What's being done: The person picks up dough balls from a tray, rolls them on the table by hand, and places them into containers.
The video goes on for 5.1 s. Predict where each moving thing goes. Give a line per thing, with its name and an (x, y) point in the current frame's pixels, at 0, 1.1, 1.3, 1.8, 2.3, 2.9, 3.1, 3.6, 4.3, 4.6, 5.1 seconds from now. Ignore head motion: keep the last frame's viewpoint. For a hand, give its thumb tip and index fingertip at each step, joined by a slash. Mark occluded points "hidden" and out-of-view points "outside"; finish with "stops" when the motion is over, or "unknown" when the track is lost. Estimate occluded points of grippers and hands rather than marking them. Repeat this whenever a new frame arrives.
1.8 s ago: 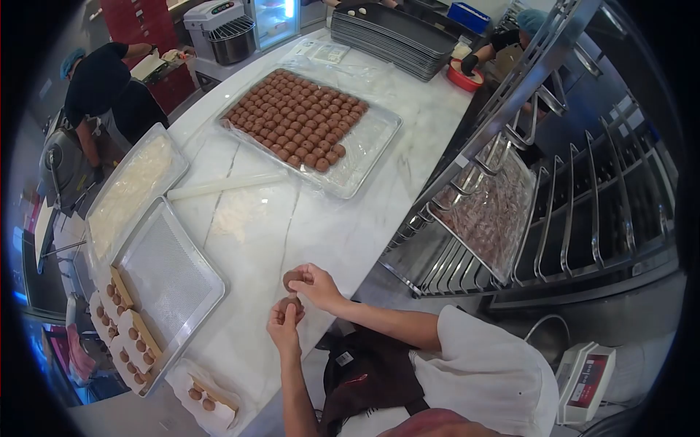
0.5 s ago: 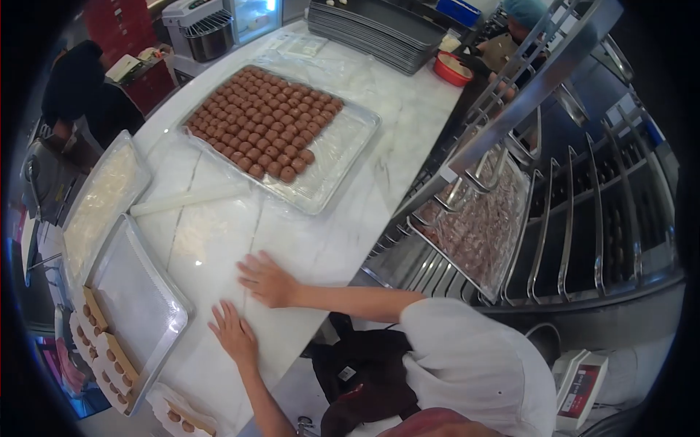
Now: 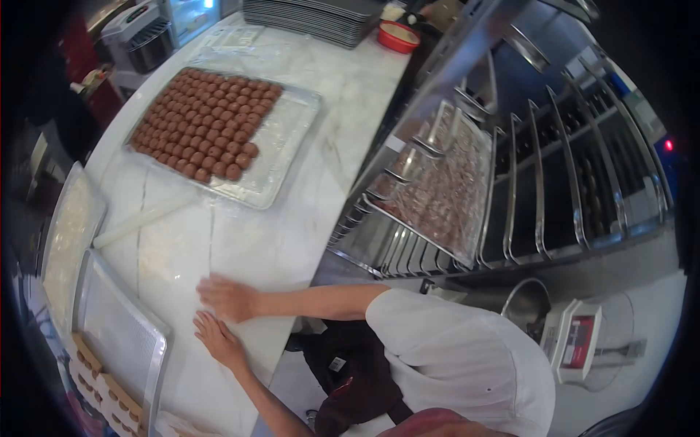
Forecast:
brown dough ball: hidden hidden hidden hidden (247, 368) (224, 376) (223, 376) (229, 373) (217, 373) (222, 367) (232, 436)
left hand: (220, 330)/(208, 317) (221, 342)/(210, 331) (221, 321)/(210, 310) (234, 343)/(226, 334) (247, 358)/(235, 350) (230, 365)/(215, 355) (230, 365)/(214, 353) (232, 365)/(222, 353) (222, 362)/(208, 354) (228, 365)/(219, 356) (235, 426)/(225, 417)
right hand: (219, 317)/(211, 305) (245, 303)/(240, 294) (221, 316)/(216, 308) (235, 323)/(238, 320) (240, 326)/(239, 322) (266, 319)/(263, 316) (264, 324)/(262, 319) (261, 318)/(257, 314) (271, 321)/(268, 318) (258, 313)/(249, 307) (246, 355)/(234, 345)

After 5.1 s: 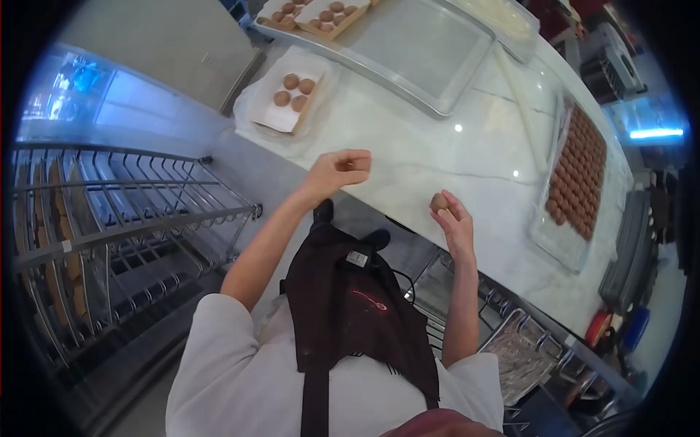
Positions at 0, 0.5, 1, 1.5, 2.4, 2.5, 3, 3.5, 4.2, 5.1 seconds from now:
brown dough ball: (345, 164) (319, 140) (297, 121) (280, 106) (276, 110) (275, 111) (273, 113) (273, 113) (273, 113) (366, 58)
brown dough ball: (439, 202) hidden hidden hidden hidden hidden hidden (288, 122) (288, 122) (387, 75)
white and brown paper container: (289, 96) (289, 96) (289, 96) (289, 96) (289, 96) (289, 96) (289, 96) (289, 96) (292, 97) (399, 58)
left hand: (364, 174)/(367, 160) (274, 114)/(284, 94) (278, 114)/(280, 95) (281, 112)/(283, 104) (312, 98)/(316, 102) (315, 94)/(318, 99) (262, 95)/(259, 94) (261, 97)/(256, 91) (256, 89)/(255, 89) (260, 85)/(265, 73)
right hand: (440, 208)/(442, 193) (281, 111)/(285, 105) (285, 119)/(292, 117) (349, 247)/(354, 246) (363, 322)/(369, 320) (365, 319)/(373, 315) (355, 318)/(363, 312) (348, 276)/(356, 265) (296, 108)/(313, 98) (412, 65)/(413, 71)

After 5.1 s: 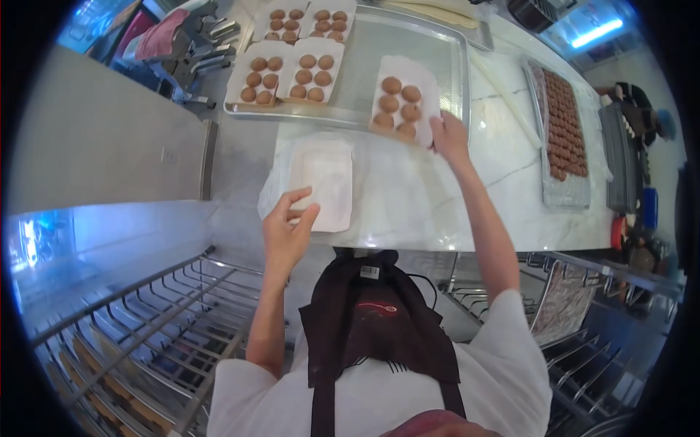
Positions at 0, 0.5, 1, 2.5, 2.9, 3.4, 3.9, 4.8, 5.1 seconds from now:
brown dough ball: (383, 122) (372, 42) hidden hidden hidden hidden hidden hidden hidden
brown dough ball: (406, 131) (387, 46) hidden hidden hidden hidden hidden hidden hidden
white and brown paper container: (401, 104) (376, 30) stops
brown dough ball: hidden hidden hidden (528, 205) (491, 212) (484, 214) hidden hidden hidden
brown dough ball: hidden hidden hidden (530, 211) (543, 200) hidden hidden hidden hidden
left hand: (316, 208)/(310, 189) (294, 222)/(292, 211) (436, 201)/(431, 208) (532, 220)/(521, 209) (497, 211)/(491, 205) (484, 221)/(489, 201) (489, 188)/(487, 171) (475, 187)/(481, 171) (476, 215)/(478, 202)
right hand: (433, 118)/(431, 121) (390, 45)/(393, 39) (564, 163)/(567, 159) (530, 211)/(526, 200) (543, 205)/(545, 196) (519, 215)/(527, 198) (514, 195)/(523, 176) (510, 193)/(513, 180) (501, 221)/(498, 214)

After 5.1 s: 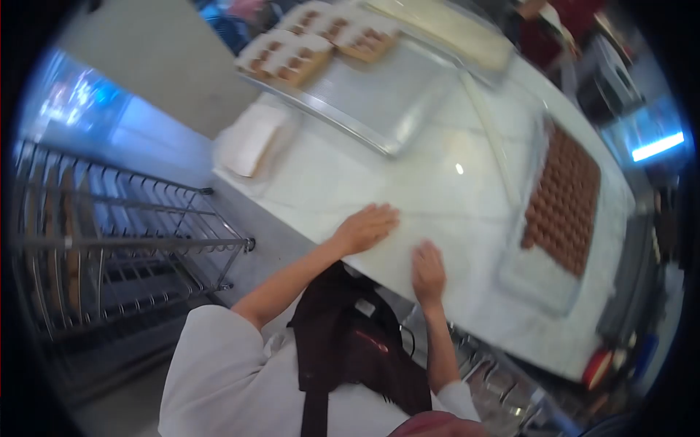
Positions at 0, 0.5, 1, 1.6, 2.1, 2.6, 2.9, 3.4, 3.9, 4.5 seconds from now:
brown dough ball: hidden hidden hidden hidden hidden (384, 239) (364, 225) (363, 227) (290, 180) (245, 121)
brown dough ball: hidden hidden hidden hidden hidden (408, 252) (436, 266) (432, 264) (360, 216) (271, 128)
left hand: (386, 235)/(395, 223) (386, 228)/(393, 214) (389, 214)/(394, 203) (410, 214)/(410, 209) (401, 236)/(399, 232) (396, 249)/(398, 242) (367, 239)/(378, 218) (361, 244)/(367, 217) (288, 189)/(288, 166) (242, 124)/(248, 108)
right hand: (417, 260)/(417, 249) (434, 260)/(437, 245) (448, 247)/(452, 233) (431, 228)/(431, 222) (414, 245)/(415, 243) (407, 254)/(412, 251) (437, 277)/(457, 254) (427, 278)/(430, 258) (344, 216)/(360, 203) (265, 131)/(264, 119)

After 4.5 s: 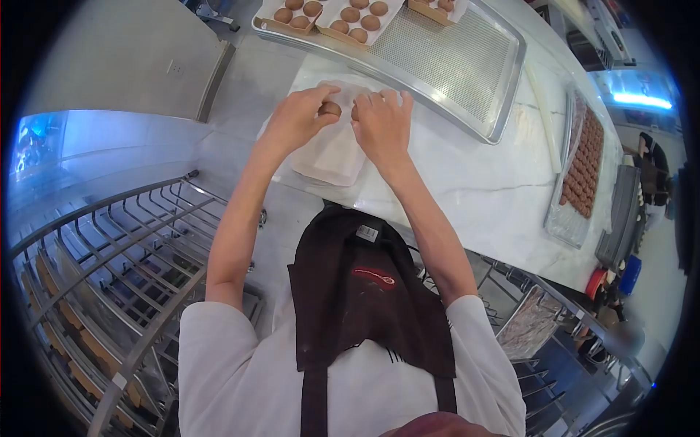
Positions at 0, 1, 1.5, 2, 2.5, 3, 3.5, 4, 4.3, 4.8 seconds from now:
brown dough ball: hidden hidden hidden hidden hidden hidden (569, 198) (555, 222) (536, 226) (503, 223)
brown dough ball: hidden hidden hidden hidden hidden hidden hidden (563, 222) (542, 221) (541, 222)
left hand: (335, 118)/(338, 93) (334, 117)/(342, 102) (338, 118)/(336, 113) (352, 128)/(356, 107) (480, 220)/(483, 206) (480, 206)/(491, 187) (483, 205)/(494, 189) (514, 225)/(520, 208) (539, 237)/(546, 218) (512, 237)/(511, 225)
right hand: (358, 121)/(359, 106) (355, 129)/(360, 105) (365, 132)/(371, 110) (486, 181)/(496, 169) (523, 121)/(542, 118) (573, 189)/(575, 187) (566, 202)/(572, 199) (563, 224)/(561, 219) (541, 231)/(540, 220) (533, 227)/(535, 214)

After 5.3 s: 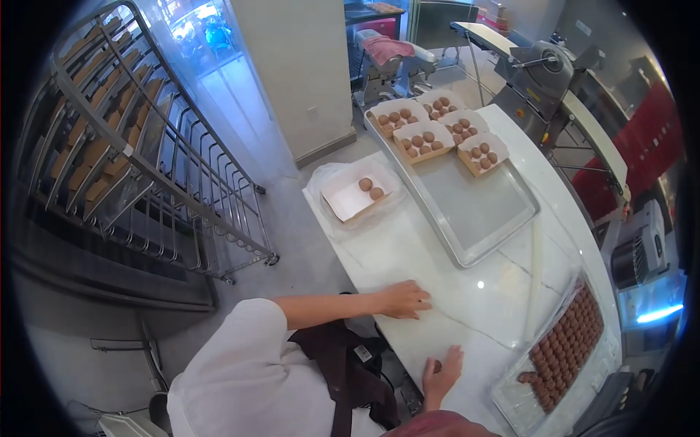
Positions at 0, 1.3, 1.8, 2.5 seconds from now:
left hand: (413, 320)/(428, 308) (418, 323)/(432, 317) (420, 323)/(433, 315) (418, 306)/(433, 297)
right hand: (430, 361)/(448, 349) (430, 345)/(444, 334) (430, 339)/(444, 325) unknown

